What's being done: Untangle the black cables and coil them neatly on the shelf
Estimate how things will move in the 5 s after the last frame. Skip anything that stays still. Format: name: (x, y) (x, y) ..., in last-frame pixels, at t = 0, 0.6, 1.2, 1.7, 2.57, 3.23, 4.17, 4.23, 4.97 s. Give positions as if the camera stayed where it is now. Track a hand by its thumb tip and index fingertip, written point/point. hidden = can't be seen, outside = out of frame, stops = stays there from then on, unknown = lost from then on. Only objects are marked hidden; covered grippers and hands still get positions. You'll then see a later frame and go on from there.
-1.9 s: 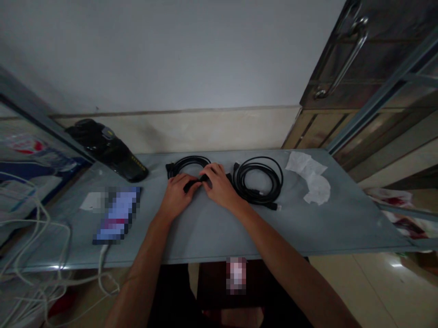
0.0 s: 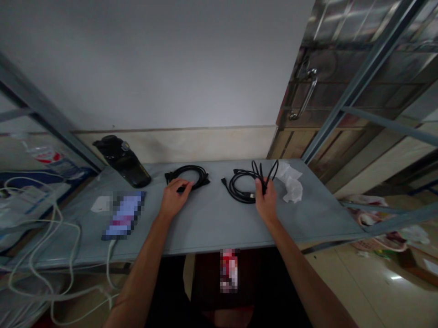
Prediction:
black cable: (259, 179) (261, 178) (255, 179) (254, 181) (253, 179) (256, 177) (283, 181) (271, 190) (230, 189)
left hand: (192, 183)/(190, 187) (242, 188)/(241, 179) (235, 177)/(240, 182) (223, 174)/(224, 180) (221, 171)/(231, 175) (198, 167)/(208, 169) (199, 167)/(208, 171) (200, 167)/(209, 171) (207, 170)/(221, 171)
right hand: (258, 181)/(257, 182) (257, 181)/(258, 183) (249, 184)/(249, 189) (261, 180)/(254, 184) (262, 180)/(256, 187) (295, 165)/(288, 172) unknown

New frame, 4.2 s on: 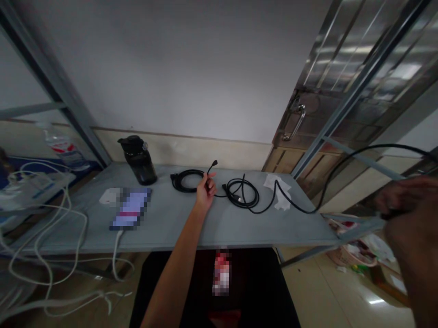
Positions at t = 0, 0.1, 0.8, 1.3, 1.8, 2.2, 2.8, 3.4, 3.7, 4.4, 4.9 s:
black cable: (276, 189) (268, 193) (232, 193) (231, 186) (227, 185) (236, 185) (227, 192) (229, 193) (226, 190) (197, 176) (194, 182)
left hand: (207, 171)/(214, 175) (208, 171)/(215, 176) (213, 174)/(224, 177) (213, 176)/(222, 178) (222, 179)/(223, 180) (221, 177)/(224, 180) (225, 180)/(226, 179) (222, 183)/(226, 187) (224, 189)/(227, 191) (187, 175)/(186, 176) (182, 183)/(181, 175)

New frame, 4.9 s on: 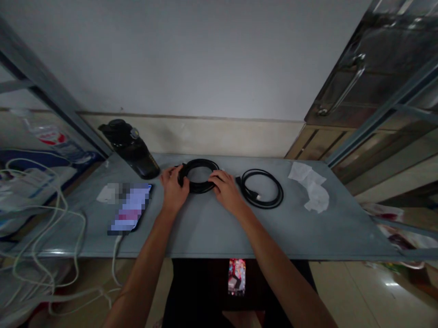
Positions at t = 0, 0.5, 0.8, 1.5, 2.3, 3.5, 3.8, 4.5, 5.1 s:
black cable: (261, 189) (261, 189) (261, 189) (261, 189) (261, 185) (267, 185) (269, 182) stops
left hand: (186, 176)/(185, 166) (209, 186)/(210, 182) (210, 187)/(209, 182) (208, 184)/(208, 182) (208, 184)/(207, 181) (245, 184)/(248, 182) (251, 186)/(252, 183) (254, 182)/(250, 185) (254, 182)/(247, 185)
right hand: (218, 186)/(206, 182) (219, 181)/(218, 174) (218, 181)/(217, 174) (217, 178)/(219, 174) (242, 195)/(251, 187) (247, 190)/(249, 190) (250, 188)/(251, 188) (251, 189)/(250, 189) (252, 189)/(251, 192)

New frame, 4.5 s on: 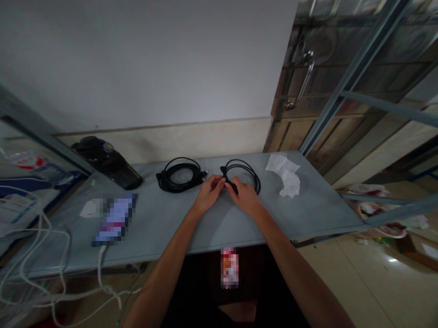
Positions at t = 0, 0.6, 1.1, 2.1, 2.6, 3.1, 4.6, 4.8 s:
black cable: (241, 177) (238, 176) (229, 180) (228, 183) (259, 157) (289, 165) (210, 180) (201, 176)
left hand: (227, 179)/(225, 182) (226, 179)/(222, 183) (216, 172)/(212, 177) (214, 172)/(219, 170) (197, 168)/(207, 171) (196, 168)/(204, 171) (194, 165)/(201, 174) (188, 165)/(191, 165)
right hand: (226, 186)/(228, 186) (227, 186)/(228, 188) (229, 184)/(230, 187) (242, 174)/(240, 179) (389, 121)/(362, 131) unknown

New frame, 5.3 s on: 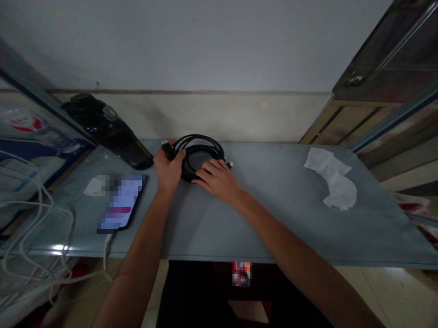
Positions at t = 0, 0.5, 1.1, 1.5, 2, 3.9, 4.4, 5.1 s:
black cable: (198, 164) (198, 164) (210, 166) (209, 167) (216, 169) (256, 185) stops
black cable: (200, 161) (200, 161) (211, 164) (210, 165) (215, 168) (258, 184) stops
black cable: (200, 157) (201, 159) (209, 164) (209, 164) (215, 167) (260, 183) stops
left hand: (183, 150)/(179, 144) (185, 158)/(179, 148) (196, 161)/(187, 146) (200, 162)/(193, 150) (207, 163)/(203, 153) outside unknown
right hand: (192, 182)/(197, 177) (196, 181)/(199, 173) (196, 195)/(203, 175) (194, 194)/(206, 176) (225, 160)/(229, 147) (283, 152)/(291, 169) stops

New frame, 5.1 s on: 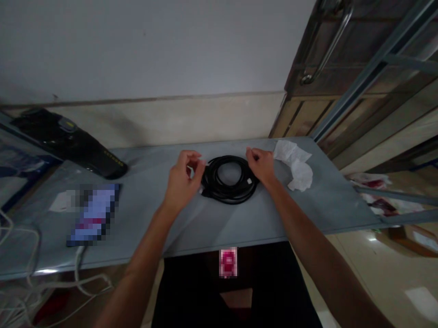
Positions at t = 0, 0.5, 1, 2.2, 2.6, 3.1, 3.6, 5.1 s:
black cable: (229, 180) (229, 180) (229, 180) (229, 180) (228, 178) (231, 166) (234, 163) (228, 165)
black cable: (229, 179) (229, 179) (229, 179) (229, 179) (228, 177) (232, 165) (236, 162) (230, 164)
black cable: (231, 179) (231, 179) (231, 179) (231, 179) (230, 176) (235, 164) (239, 161) (257, 152)
left hand: (206, 164)/(201, 160) (187, 159)/(187, 159) (191, 162)/(191, 161) (191, 162)/(192, 160) (189, 161)/(191, 157) (191, 162)/(193, 159) stops
right hand: (247, 148)/(256, 162) (246, 147)/(256, 162) (246, 147)/(257, 162) (233, 158)/(247, 167) (215, 203)/(220, 188) (220, 184)/(230, 175) (223, 179)/(234, 174) (248, 160)/(255, 162)

